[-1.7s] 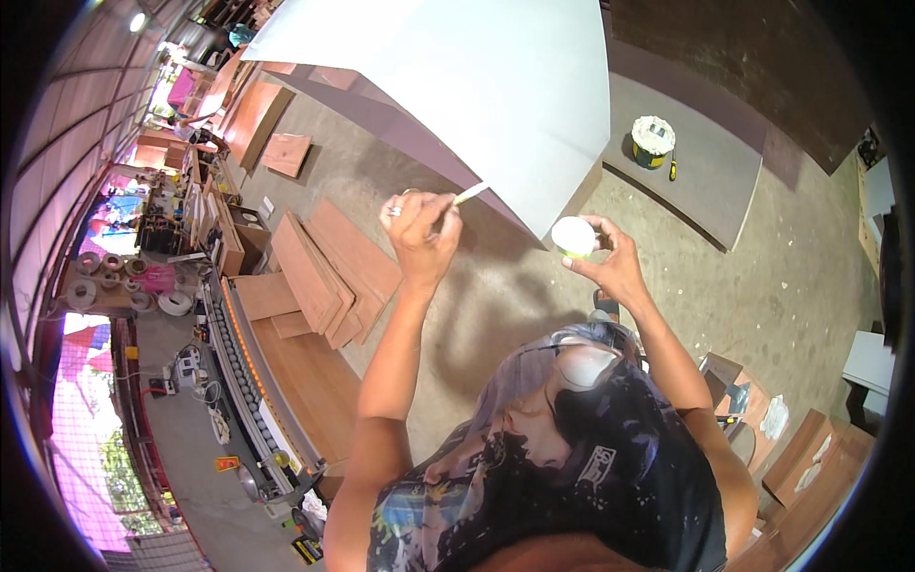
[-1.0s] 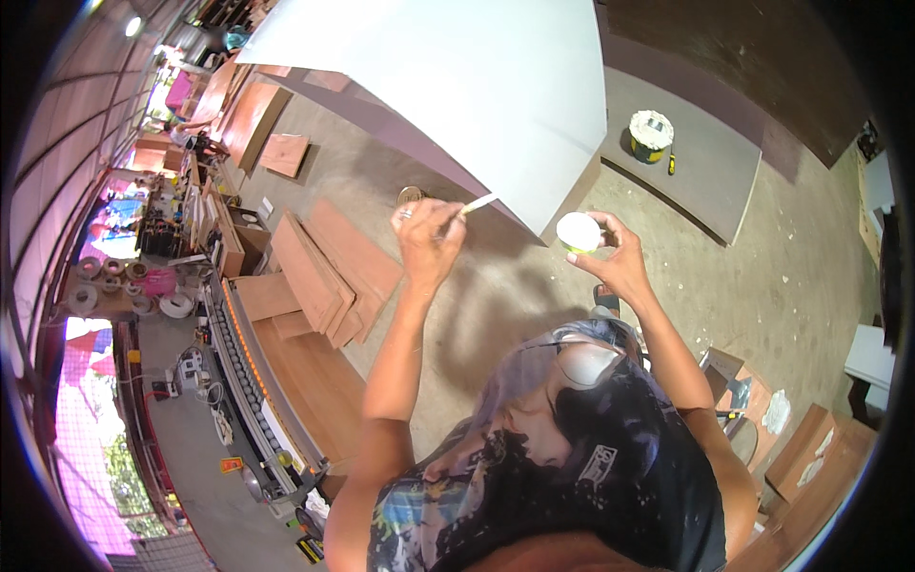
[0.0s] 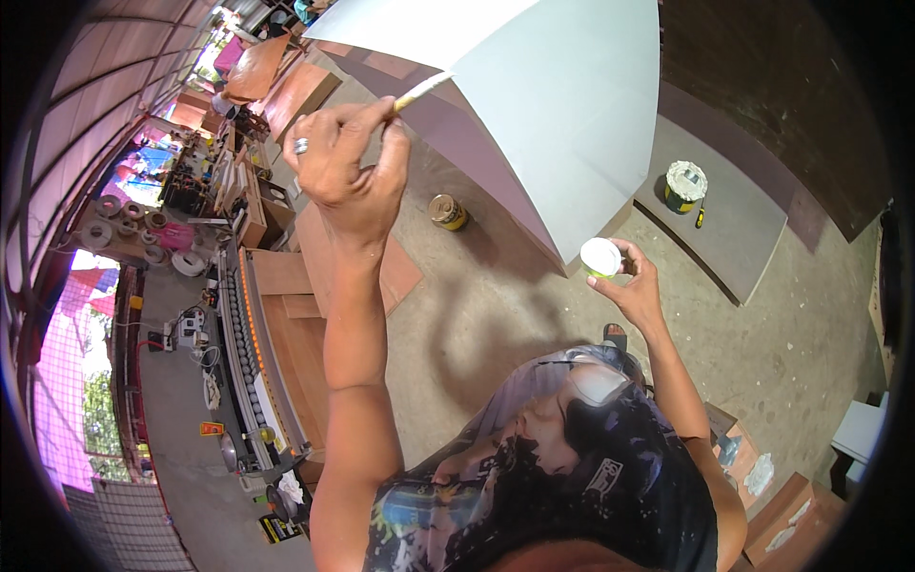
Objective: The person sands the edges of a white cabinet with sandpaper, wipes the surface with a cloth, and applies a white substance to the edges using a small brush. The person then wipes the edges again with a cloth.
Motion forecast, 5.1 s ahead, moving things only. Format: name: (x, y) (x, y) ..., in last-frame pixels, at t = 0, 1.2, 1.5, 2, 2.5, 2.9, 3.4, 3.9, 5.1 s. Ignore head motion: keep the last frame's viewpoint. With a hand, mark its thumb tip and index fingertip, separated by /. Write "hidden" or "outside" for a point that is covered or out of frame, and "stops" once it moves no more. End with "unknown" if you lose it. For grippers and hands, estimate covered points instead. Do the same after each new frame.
small paintbrush: (416, 93) (473, 158) (469, 144) (485, 282) (411, 354) (408, 357) (457, 315) (461, 259) (389, 171)
small cup of white paint: (600, 259) (594, 258) (588, 258) (530, 288) (452, 343) (440, 357) (478, 323) (483, 265) (401, 177)
left hand: (390, 119)/(391, 101) (442, 169)/(448, 153) (450, 165)/(455, 149) (476, 290)/(475, 274) (427, 351)/(421, 342) (426, 357)/(420, 346) (447, 245)/(402, 161) (462, 128)/(434, 51) (318, 43)/(313, 32)
right hand: (592, 279)/(605, 245) (585, 279)/(599, 245) (579, 280)/(592, 245) (528, 313)/(537, 273) (457, 363)/(459, 322) (444, 377)/(446, 337) (475, 345)/(487, 306) (482, 286)/(493, 249) (401, 195)/(419, 176)

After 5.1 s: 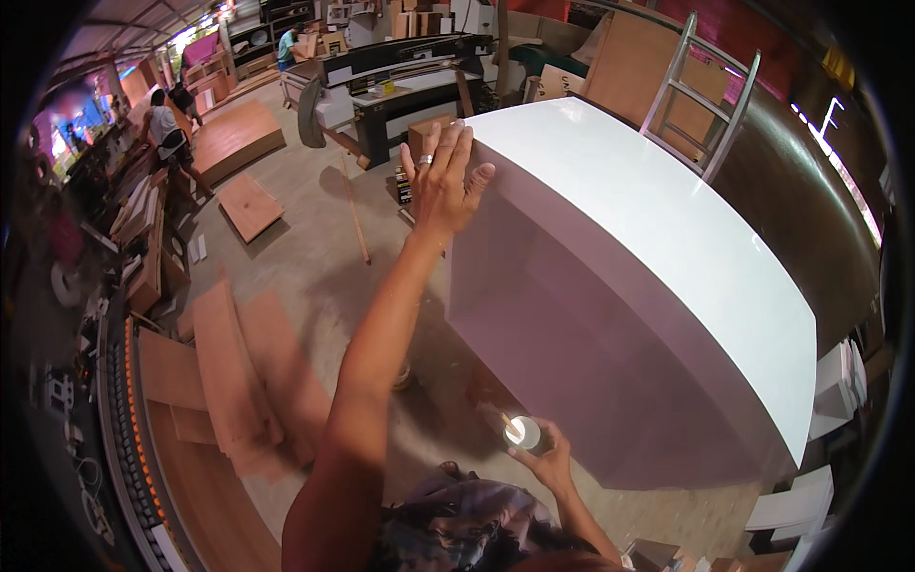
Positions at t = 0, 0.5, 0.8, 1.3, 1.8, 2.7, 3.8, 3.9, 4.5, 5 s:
small paintbrush: (510, 423) (541, 423) (573, 407) (583, 390) (588, 397) stops
small cup of white paint: (523, 433) (553, 434) (580, 420) (586, 405) (599, 416) stops
small piece of sandpaper: (664, 381) (664, 381) (664, 381) (664, 381) (664, 381) (664, 381) (649, 376) (648, 377) (685, 446) (639, 508)
left hand: (495, 169)/(472, 130) (627, 351)/(631, 266) (502, 396)/(511, 389) (405, 453)/(400, 457) (519, 510)/(513, 506) (634, 467)/(625, 462) (643, 377)/(642, 372) (642, 378)/(642, 373) (679, 455)/(670, 458) (630, 515)/(619, 513)
right hand: (510, 450)/(527, 424) (530, 449)/(552, 426) (561, 425)/(584, 411) (567, 406)/(603, 399) (547, 522)/(552, 512) (632, 560)/(618, 570) (676, 456)/(677, 460) (676, 457)/(677, 460) (676, 451)/(670, 452) (633, 502)/(630, 501)

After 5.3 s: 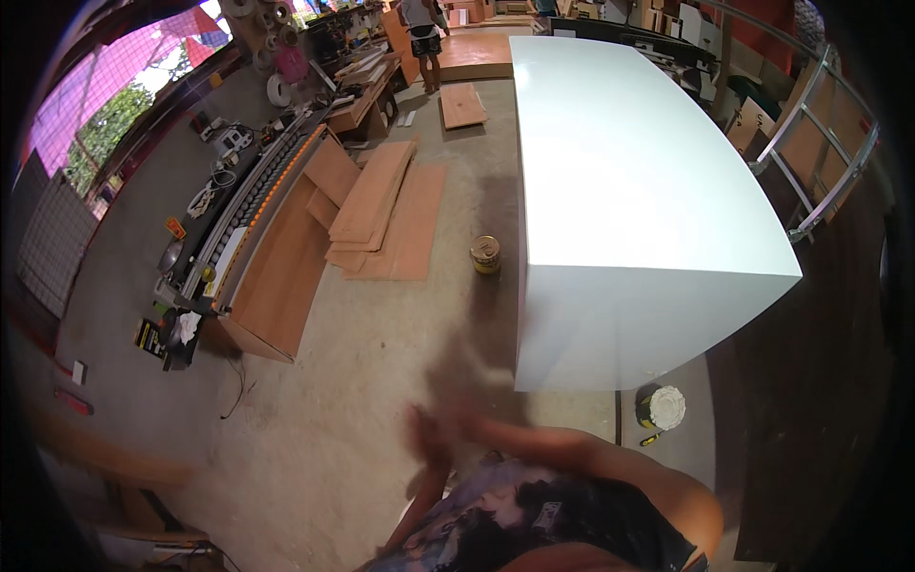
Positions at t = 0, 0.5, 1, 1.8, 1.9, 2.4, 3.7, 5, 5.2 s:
small piece of sandpaper: (426, 415) (404, 329) (489, 164) (526, 169) (538, 211) (542, 216) (516, 97) (543, 116) (556, 126)
left hand: (414, 418)/(396, 400) (400, 338)/(405, 328) (499, 217)/(514, 196) (529, 227)/(560, 206) (530, 225)/(560, 203) (539, 248)/(568, 230) (539, 163)/(559, 145) (552, 168)/(570, 139) (552, 160)/(562, 124)
right hand: (448, 388)/(438, 402) (423, 338)/(415, 343) (492, 451)/(492, 458) (520, 444)/(517, 449) (520, 449)/(517, 456) (536, 469)/(535, 470) (668, 132)/(697, 119) (675, 134)/(698, 119) (676, 130)/(696, 117)

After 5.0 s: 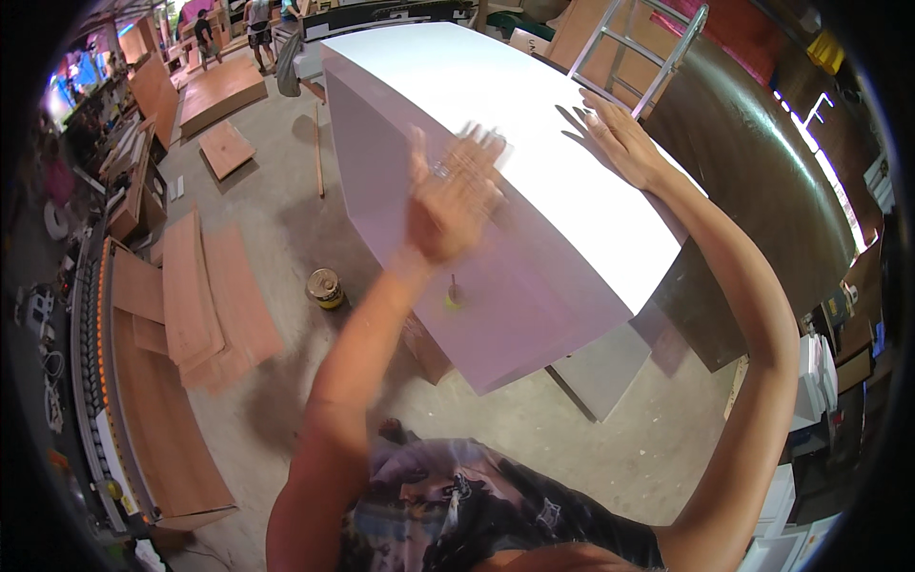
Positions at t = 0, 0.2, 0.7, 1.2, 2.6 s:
small piece of sandpaper: (488, 140) (503, 149) (463, 118) (531, 178) (575, 236)
left hand: (501, 195)/(519, 160) (494, 186)/(501, 143) (477, 170)/(486, 133) (555, 256)/(575, 218) (555, 295)/(602, 268)

